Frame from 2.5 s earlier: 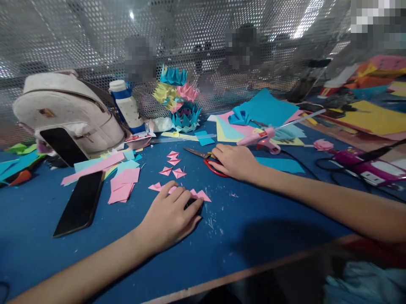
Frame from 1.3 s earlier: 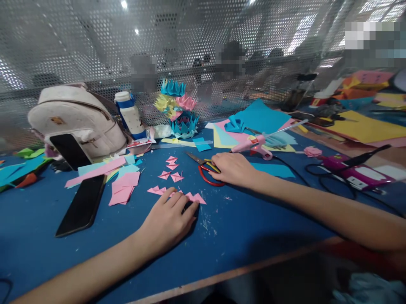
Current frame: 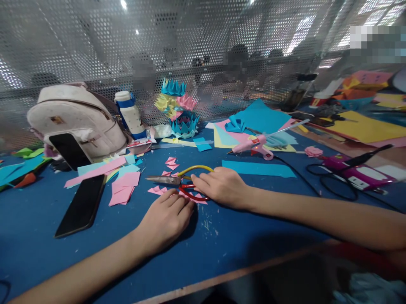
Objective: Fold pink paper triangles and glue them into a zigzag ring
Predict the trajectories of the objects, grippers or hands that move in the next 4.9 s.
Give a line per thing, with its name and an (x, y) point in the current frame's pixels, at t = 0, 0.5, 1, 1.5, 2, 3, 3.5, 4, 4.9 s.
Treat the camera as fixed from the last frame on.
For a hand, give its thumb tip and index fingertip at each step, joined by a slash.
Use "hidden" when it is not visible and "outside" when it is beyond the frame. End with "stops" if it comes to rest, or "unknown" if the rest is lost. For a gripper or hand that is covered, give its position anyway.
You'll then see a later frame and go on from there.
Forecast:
scissors with red and yellow handles: (180, 181) (177, 184) (175, 187) (183, 171) (201, 162) stops
pink hot glue gun: (253, 145) (253, 145) (253, 145) (253, 145) (253, 145) (253, 145) (254, 146) (235, 153) (224, 173)
pink paper zigzag strip: (178, 195) (178, 195) (178, 195) (178, 195) (180, 198) (172, 197) (173, 194) (170, 191) (169, 188)
left hand: (192, 207)/(194, 204) (193, 208)/(194, 210) (193, 211)/(193, 213) (191, 210)/(196, 208) (185, 200)/(183, 196) (188, 197)/(186, 199) (185, 193)/(186, 195) (183, 189)/(183, 192) (181, 188)/(182, 191)
right hand: (198, 181)/(196, 180) (196, 191)/(193, 186) (193, 194)/(193, 188) (197, 179)/(199, 170) (214, 160)/(210, 155) (227, 186)/(229, 190) (263, 155)/(260, 153) (235, 164)/(228, 161) (224, 185)/(218, 189)

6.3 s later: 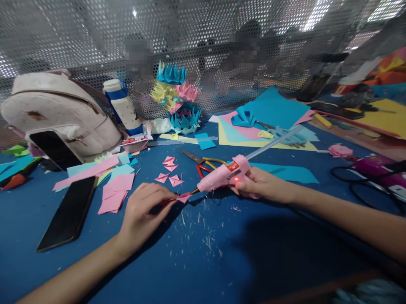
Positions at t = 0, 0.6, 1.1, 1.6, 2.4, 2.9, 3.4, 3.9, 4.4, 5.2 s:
pink hot glue gun: (227, 174) (228, 174) (229, 173) (232, 171) (234, 172) (232, 172) (231, 173) (232, 172) (233, 174) (238, 151)
right hand: (234, 185)/(238, 194) (234, 184)/(241, 190) (235, 184)/(243, 191) (238, 182)/(242, 189) (239, 182)/(243, 189) (237, 183)/(241, 189) (236, 185)/(243, 189) (236, 184)/(245, 188) (237, 185)/(243, 189) (236, 160)/(235, 168)

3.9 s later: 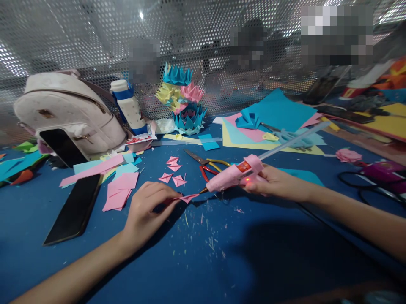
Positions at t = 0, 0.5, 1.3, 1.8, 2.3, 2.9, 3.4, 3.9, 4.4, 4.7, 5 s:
pink hot glue gun: (238, 174) (238, 176) (243, 153) (268, 145) stops
pink paper zigzag strip: (166, 200) (166, 200) (167, 201) (165, 203) (167, 212) (171, 221) (172, 217) (167, 208) stops
folded pink paper triangle: (179, 181) (179, 181) (179, 181) (179, 181) (179, 181) (179, 180) (188, 184) (211, 193) (207, 196) stops
left hand: (180, 198)/(181, 200) (180, 198)/(181, 200) (181, 199)/(183, 202) (182, 201)/(184, 202) (185, 210)/(188, 212) (190, 225)/(192, 223) (189, 220)/(191, 220) (186, 207)/(187, 207) stops
right hand: (241, 186)/(249, 190) (242, 187)/(247, 192) (241, 162)/(240, 170) (266, 148)/(268, 155) (283, 176)/(282, 175) (178, 180)/(179, 180) (187, 198)/(192, 183) (208, 195)/(211, 192) (204, 202)/(215, 193) stops

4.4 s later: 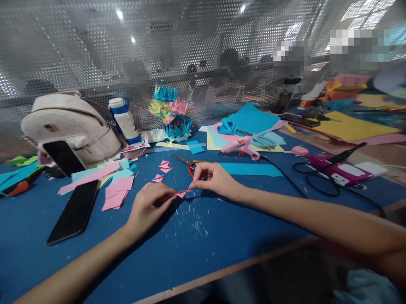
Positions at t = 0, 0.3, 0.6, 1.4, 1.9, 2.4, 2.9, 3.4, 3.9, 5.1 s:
folded pink paper triangle: (192, 186) (190, 186) (190, 186) (189, 188) (187, 188) (187, 190) (187, 191) (189, 202) stops
left hand: (178, 196)/(178, 196) (178, 196)/(177, 196) (177, 195)/(177, 196) (176, 194)/(176, 195) (173, 191)/(174, 195) (173, 190)/(175, 196) (174, 191)/(175, 197) (178, 199)/(178, 198) (182, 202)/(180, 202) (183, 199)/(178, 204)
right hand: (188, 188)/(197, 182) (187, 186)/(197, 182) (188, 186)/(197, 182) (185, 191)/(193, 185) (186, 186)/(193, 185) (185, 188)/(193, 188) (185, 189)/(191, 189) (191, 201)/(189, 199) (188, 206)/(190, 202) (189, 203)/(192, 206)

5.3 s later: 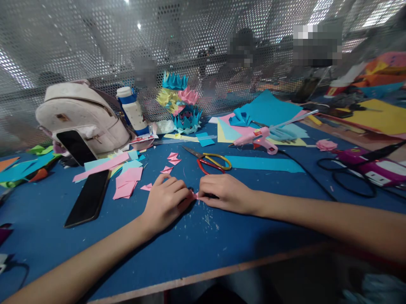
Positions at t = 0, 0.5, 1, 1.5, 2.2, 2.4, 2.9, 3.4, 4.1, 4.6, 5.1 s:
scissors with red and yellow handles: (205, 158) (205, 158) (205, 158) (204, 159) (189, 158) (179, 160) (180, 166) (179, 170) (185, 163) (182, 162) (193, 156)
left hand: (193, 193)/(188, 198) (196, 199)/(192, 200) (195, 203)/(198, 201) (202, 218)/(201, 199) (203, 225)/(201, 197) (203, 226)/(201, 198) (202, 219)/(198, 199) (201, 218)/(199, 209) (196, 230)/(192, 229) (197, 230)/(186, 231) (187, 194)/(184, 190)
right hand: (200, 197)/(202, 200) (201, 201)/(204, 201) (205, 203)/(206, 202) (210, 166)/(213, 163) (197, 171)/(198, 165) (189, 175)/(190, 168) (187, 185)/(193, 176) (187, 189)/(192, 180) (186, 183)/(196, 175) (184, 182)/(193, 173) (206, 165)/(203, 159)

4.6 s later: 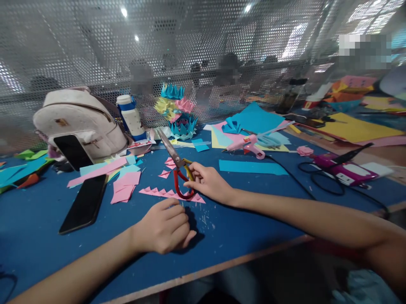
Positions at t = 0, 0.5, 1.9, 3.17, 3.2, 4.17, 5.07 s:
scissors with red and yellow handles: (180, 165) (190, 160) (189, 179) stops
pink hot glue gun: (246, 144) (246, 144) (246, 144) (246, 144) (246, 144) hidden (216, 163)
pink paper zigzag strip: (172, 194) (173, 194) (163, 196) (165, 197) (164, 198) (161, 194) (164, 194)
folded pink paper triangle: (200, 199) (200, 199) (191, 192) (191, 193) (191, 193) (187, 189) (186, 189)
left hand: (195, 229)/(184, 230) (184, 196)/(182, 193) (180, 193)/(182, 193) (183, 192)/(182, 196) (183, 192)/(182, 196) (179, 189)/(180, 192) (178, 189)/(180, 192)
right hand: (182, 184)/(191, 176) (202, 169)/(199, 163) (190, 194)/(194, 194) (270, 152)/(267, 151) (268, 152)/(264, 150) unknown

